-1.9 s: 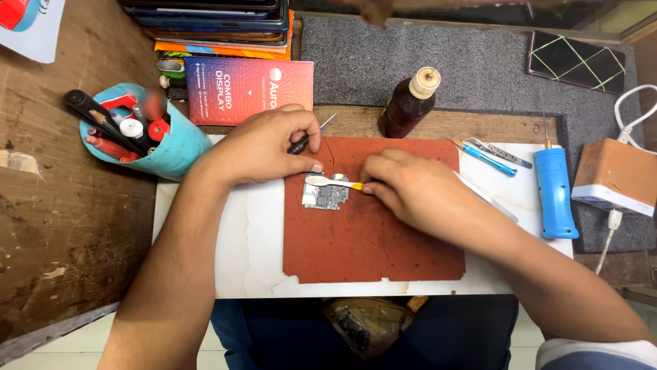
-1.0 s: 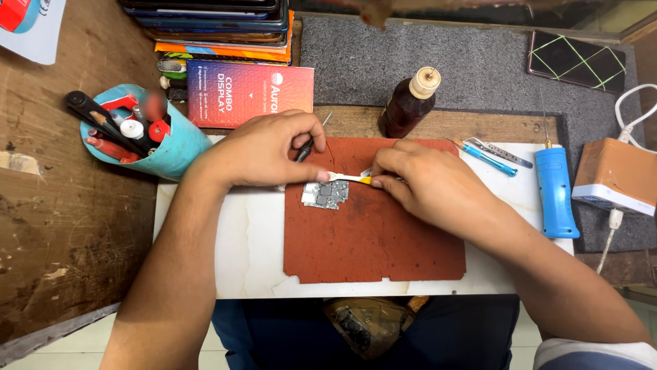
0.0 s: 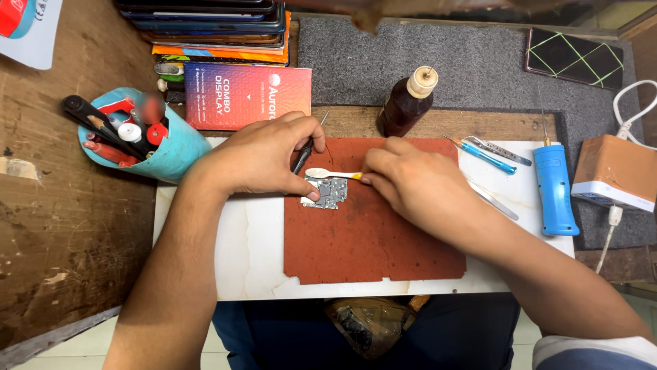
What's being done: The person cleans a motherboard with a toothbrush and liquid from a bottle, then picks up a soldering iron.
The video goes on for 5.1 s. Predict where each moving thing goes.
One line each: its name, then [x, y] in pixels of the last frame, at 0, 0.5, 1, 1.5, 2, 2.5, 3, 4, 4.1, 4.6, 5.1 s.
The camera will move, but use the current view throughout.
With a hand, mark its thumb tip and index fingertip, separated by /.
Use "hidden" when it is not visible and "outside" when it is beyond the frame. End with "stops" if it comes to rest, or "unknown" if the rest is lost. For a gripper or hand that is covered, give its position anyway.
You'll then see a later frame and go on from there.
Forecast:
white and yellow toothbrush: [357, 176] [362, 177] [350, 181] [363, 186] [362, 191] [382, 191] [366, 186] [370, 196] [379, 197] [353, 199] [362, 194]
left hand: [311, 198]/[316, 149] [309, 198]/[316, 150] [311, 197]/[317, 149] [312, 199]/[316, 151] [312, 201]/[317, 150] [312, 199]/[316, 151] [312, 199]/[316, 151] [314, 184]/[312, 156] stops
right hand: [366, 181]/[371, 172] [370, 180]/[374, 173] [362, 188]/[366, 179] [368, 190]/[375, 181] [371, 196]/[381, 188] [388, 195]/[398, 185] [374, 191]/[384, 184] [377, 201]/[392, 192] [384, 201]/[400, 192] [358, 205]/[374, 196] [369, 198]/[383, 194]

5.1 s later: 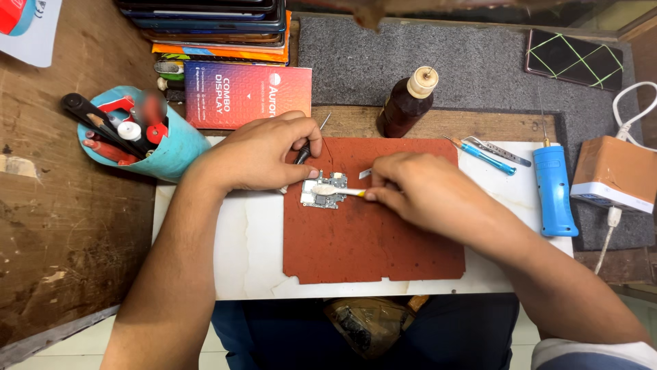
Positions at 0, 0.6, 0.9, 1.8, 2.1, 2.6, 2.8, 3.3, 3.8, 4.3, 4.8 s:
black screwdriver with white cap: [304, 153] [304, 153] [304, 153] [315, 132] [357, 144] [383, 153] [382, 154] [379, 156] [366, 153] [362, 156] [367, 166]
left hand: [313, 180]/[307, 156] [315, 179]/[308, 155] [314, 180]/[307, 156] [324, 136]/[312, 123] [338, 137]/[328, 123] [325, 128]/[313, 125] [332, 140]/[322, 133] [332, 143]/[314, 139] [326, 155]/[313, 159] [317, 173]/[311, 167] [325, 180]/[329, 169]
right hand: [369, 198]/[383, 193] [365, 202]/[380, 195] [360, 205]/[376, 197] [367, 169]/[373, 162] [366, 162]/[364, 132] [382, 153]/[378, 149] [378, 150]/[378, 144] [368, 158]/[371, 150] [354, 166]/[354, 125] [355, 168]/[347, 137] [362, 173]/[359, 152]

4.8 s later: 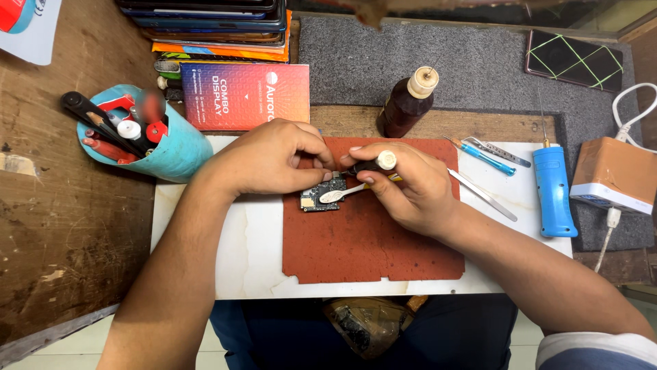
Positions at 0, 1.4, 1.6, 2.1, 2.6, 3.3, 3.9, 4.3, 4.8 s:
white and yellow toothbrush: [364, 186] [351, 190] [364, 192] [381, 189] [377, 187] [366, 193] [381, 190] [391, 193] [391, 192]
small phone motherboard: [322, 193] [326, 187] [328, 191] [334, 196] [334, 196] [334, 196] [330, 202] [329, 209] [328, 207]
black screwdriver with white cap: [366, 166] [376, 182] [374, 169] [358, 160] [351, 160] [352, 155] [349, 155] [344, 158] [343, 160]
left hand: [324, 181]/[329, 170] [329, 166]/[335, 168] [329, 165]/[337, 159] [345, 178]/[362, 149] [341, 179]/[358, 156] [341, 173]/[354, 157] [338, 176]/[349, 163] [330, 180]/[341, 164] [329, 180]/[342, 166]
right hand: [361, 174]/[358, 152] [354, 194]/[358, 173] [355, 184]/[360, 157] [386, 202]/[397, 176] [400, 189]/[390, 177] [389, 200]/[379, 187] [405, 191]/[396, 180] [415, 196]/[409, 185] [412, 196]/[411, 184]

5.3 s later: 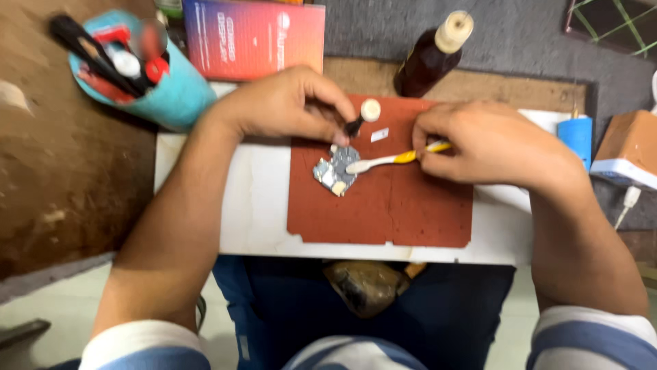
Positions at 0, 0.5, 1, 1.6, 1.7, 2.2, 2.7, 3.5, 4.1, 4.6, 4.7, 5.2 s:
white and yellow toothbrush: [402, 157] [402, 162] [402, 162] [403, 158] [400, 158] [391, 161] [390, 160] [387, 149] [389, 155] [378, 169] [385, 170] [391, 157]
right hand: [424, 162]/[428, 153] [422, 170]/[431, 159] [422, 169]/[430, 158] [426, 162]/[426, 151] [426, 162]/[424, 150] [414, 166]/[411, 155] [416, 165]/[413, 154] [406, 152]/[402, 141] [409, 155]/[405, 146] [400, 174]/[391, 162] [409, 173]/[404, 164] [406, 157]/[401, 147]

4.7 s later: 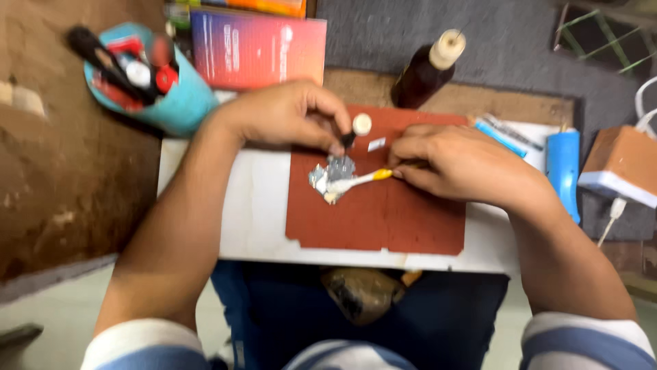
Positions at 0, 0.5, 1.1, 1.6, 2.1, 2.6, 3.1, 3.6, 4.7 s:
white and yellow toothbrush: [381, 175] [386, 162] [388, 159] [365, 169] [386, 158] [370, 166] [376, 163] [375, 159] [387, 159]
black screwdriver with white cap: [352, 135] [353, 140] [352, 136] [352, 132] [353, 130] [349, 131] [355, 128] [355, 121] [354, 129]
right hand: [404, 178]/[399, 169] [401, 162]/[397, 153] [409, 160]/[406, 153] [385, 175]/[379, 163] [405, 156]/[400, 148] [391, 168]/[385, 158] [395, 163]/[390, 156] [393, 161]/[389, 152] [406, 160]/[402, 151]

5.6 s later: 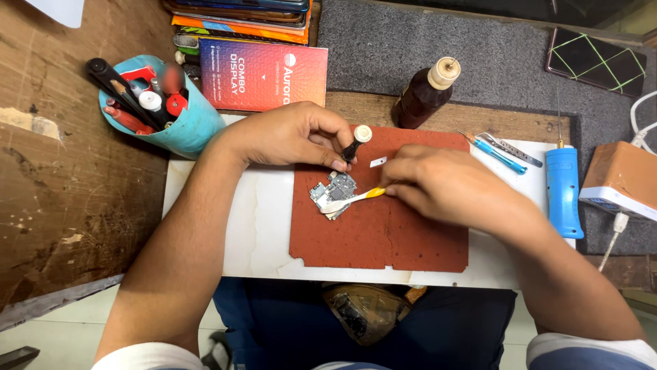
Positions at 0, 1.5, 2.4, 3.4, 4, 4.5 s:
white and yellow toothbrush: [375, 192] [363, 183] [393, 175] [397, 181] [387, 191] [378, 188]
right hand: [392, 196]/[387, 186] [384, 186]/[379, 179] [411, 176]/[409, 168] [410, 183]/[409, 173] [405, 195]/[400, 185] [394, 191]/[391, 179]

